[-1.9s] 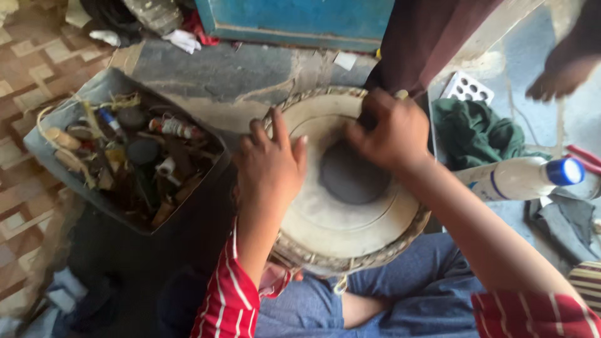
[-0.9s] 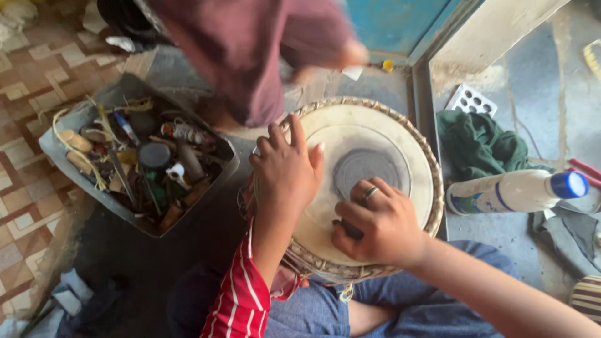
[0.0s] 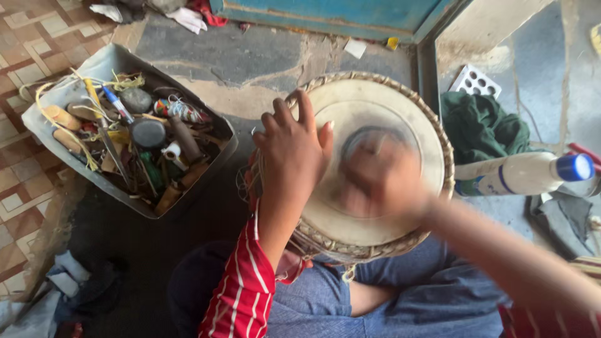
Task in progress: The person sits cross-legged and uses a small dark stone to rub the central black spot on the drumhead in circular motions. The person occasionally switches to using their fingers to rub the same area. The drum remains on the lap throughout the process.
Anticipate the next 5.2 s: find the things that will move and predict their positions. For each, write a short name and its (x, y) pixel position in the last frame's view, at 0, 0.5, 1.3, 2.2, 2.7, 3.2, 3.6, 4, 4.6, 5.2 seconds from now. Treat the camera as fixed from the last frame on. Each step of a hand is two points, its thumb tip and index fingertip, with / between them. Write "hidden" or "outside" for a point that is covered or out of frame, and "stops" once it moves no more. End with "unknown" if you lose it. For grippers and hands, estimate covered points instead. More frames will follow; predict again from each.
small dark rubbing stone: (357, 186) (387, 128) (362, 157) (395, 87) (358, 157) (356, 180) (381, 133) (383, 113) (345, 188) (384, 94)
left hand: (328, 126)/(296, 93) (332, 125)/(295, 91) (323, 127)/(290, 96) (323, 127)/(290, 94) (326, 130)/(290, 95) (328, 130)/(291, 96) (327, 129)/(291, 94) (325, 128)/(292, 94) (320, 131)/(289, 96) (316, 118)/(275, 75)
right hand: (345, 188)/(351, 176) (367, 132)/(384, 124) (359, 148)/(364, 134) (364, 107)/(385, 89) (353, 160)/(357, 132) (362, 150)/(371, 141) (369, 129)/(375, 122) (368, 124)/(378, 108) (368, 116)/(378, 99) (371, 103)/(374, 89)

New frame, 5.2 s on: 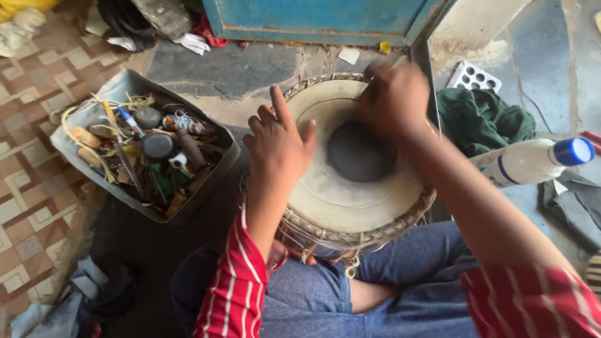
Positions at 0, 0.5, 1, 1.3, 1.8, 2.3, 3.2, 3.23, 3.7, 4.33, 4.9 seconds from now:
hand drum with cream head and black spot: (347, 161) (348, 152) (344, 145) (337, 143) (335, 150) (336, 151) (336, 160) (334, 161) (331, 158) (332, 159) (328, 154)
small dark rubbing stone: (376, 94) (359, 160) (447, 143) (437, 143) (432, 160) (431, 157) (429, 177) (427, 177) (428, 169) (425, 174) (428, 166)
left hand: (312, 122)/(270, 85) (335, 91)/(318, 64) (367, 117)/(371, 96) (349, 102)/(346, 63) (350, 132)/(357, 98) (319, 91)/(316, 66) (360, 122)/(353, 102) (373, 137)/(367, 116) (314, 90)/(300, 61) (335, 83)/(329, 40) (361, 121)/(357, 93)
right hand: (364, 104)/(366, 91) (352, 159)/(346, 141) (431, 145)/(444, 122) (424, 158)/(432, 131) (420, 167)/(431, 143) (416, 172)/(427, 142) (410, 185)/(431, 153) (411, 185)/(430, 155) (407, 186)/(422, 157) (414, 181)/(426, 156) (410, 181)/(420, 150)

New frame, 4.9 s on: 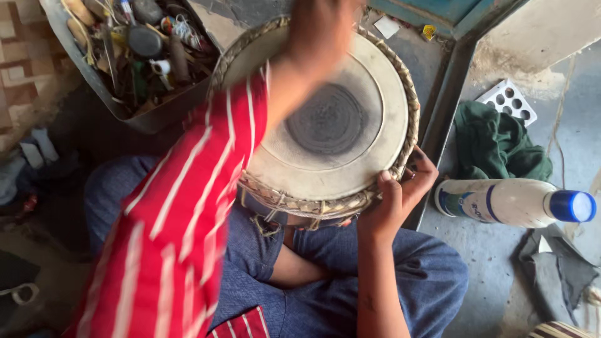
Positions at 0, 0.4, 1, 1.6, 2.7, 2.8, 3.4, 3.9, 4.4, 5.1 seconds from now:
hand drum with cream head and black spot: (315, 118) (317, 119) (321, 116) (317, 117) (320, 126) (320, 126) (319, 123) (317, 124) (322, 120) (329, 123)
small dark rubbing stone: (410, 169) (408, 170) (412, 171) (412, 166) (385, 206) (386, 204) (404, 181) (403, 183) (412, 182) (417, 182)
left hand: (361, 96)/(367, 63) (349, 64)/(344, 30) (332, 56)/(324, 23) (361, 119)/(363, 87) (365, 56)/(367, 15) (381, 109)/(390, 74) (385, 35)/outside (394, 85)/(410, 39) (359, 47)/outside (330, 60)/(329, 26)
right hand: (384, 176)/(410, 150) (383, 175)/(410, 150) (384, 172)/(409, 154) (396, 166)/(423, 149) (366, 197)/(396, 193) (370, 195)/(398, 192) (391, 189)/(416, 158) (393, 193)/(408, 172) (398, 187)/(415, 170) (404, 186)/(418, 169)

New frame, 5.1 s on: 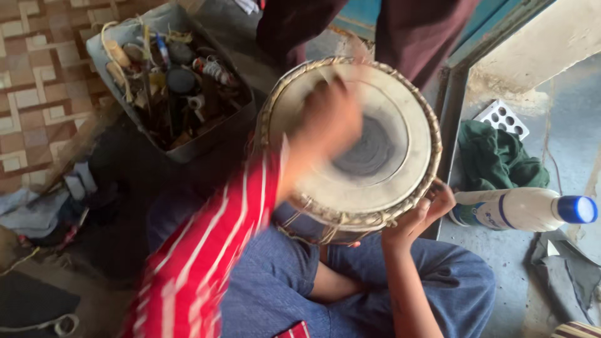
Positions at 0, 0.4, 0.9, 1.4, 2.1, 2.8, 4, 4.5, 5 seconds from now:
hand drum with cream head and black spot: (348, 146) (351, 145) (348, 153) (351, 165) (349, 164) (353, 168) (355, 164) (354, 160) (355, 157)
small dark rubbing stone: (432, 195) (434, 196) (445, 206) (378, 153) (328, 223) (347, 202) (361, 178) (423, 102) (332, 185)
left hand: (349, 91)/(347, 62) (355, 82)/(353, 42) (385, 192)/(389, 141) (316, 111)/(304, 80) (320, 114)/(307, 77) (322, 117)/(308, 78) (324, 114)/(306, 78) (331, 122)/(304, 80) (324, 89)/(317, 62)
right hand: (421, 200)/(430, 183) (428, 200)/(439, 183) (415, 200)/(443, 189) (364, 147)/(386, 140) (352, 168)/(364, 150) (351, 190)/(366, 179) (370, 162)/(383, 141) (390, 129)/(418, 114) (314, 193)/(337, 166)

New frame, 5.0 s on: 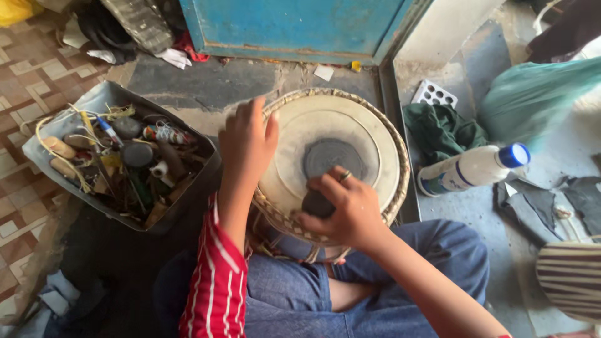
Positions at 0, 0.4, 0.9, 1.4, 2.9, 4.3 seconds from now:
hand drum with cream head and black spot: (329, 169) (327, 169) (335, 173) (328, 181) (340, 182) (337, 185)
small dark rubbing stone: (318, 203) (322, 203) (356, 149) (323, 170) (383, 129) (370, 127)
left hand: (280, 119)/(266, 96) (278, 123)/(264, 99) (287, 126)/(276, 99) (291, 113)/(278, 96) (304, 141)/(282, 112) (306, 142)/(282, 113)
right hand: (305, 215)/(317, 185) (305, 212)/(318, 181) (334, 163)/(351, 140) (312, 174)/(330, 149) (356, 161)/(366, 146) (348, 149)/(353, 139)

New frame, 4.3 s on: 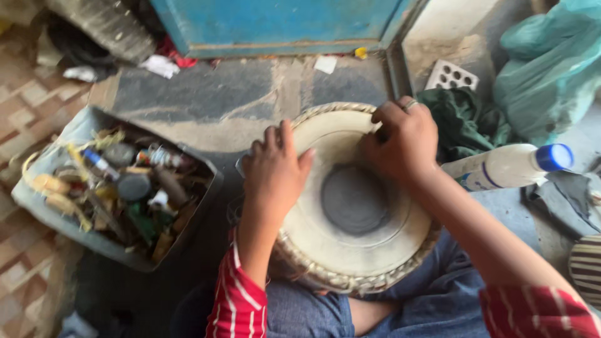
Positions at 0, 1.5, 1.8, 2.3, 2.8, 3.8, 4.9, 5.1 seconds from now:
small dark rubbing stone: (383, 133) (367, 170) (393, 125) (329, 229) (367, 166) (346, 180) (364, 209) (344, 188)
left hand: (313, 152)/(283, 122) (311, 149)/(281, 122) (310, 149)/(279, 122) (309, 151)/(277, 123) (315, 150)/(283, 122) (315, 147)/(285, 114) (294, 146)/(272, 115) (300, 155)/(279, 120)
right hand: (359, 159)/(365, 148) (357, 187)/(353, 167) (367, 163)/(380, 145) (333, 205)/(329, 185) (358, 157)/(361, 142) (342, 181)/(338, 158) (349, 209)/(348, 188) (339, 177)/(336, 160)

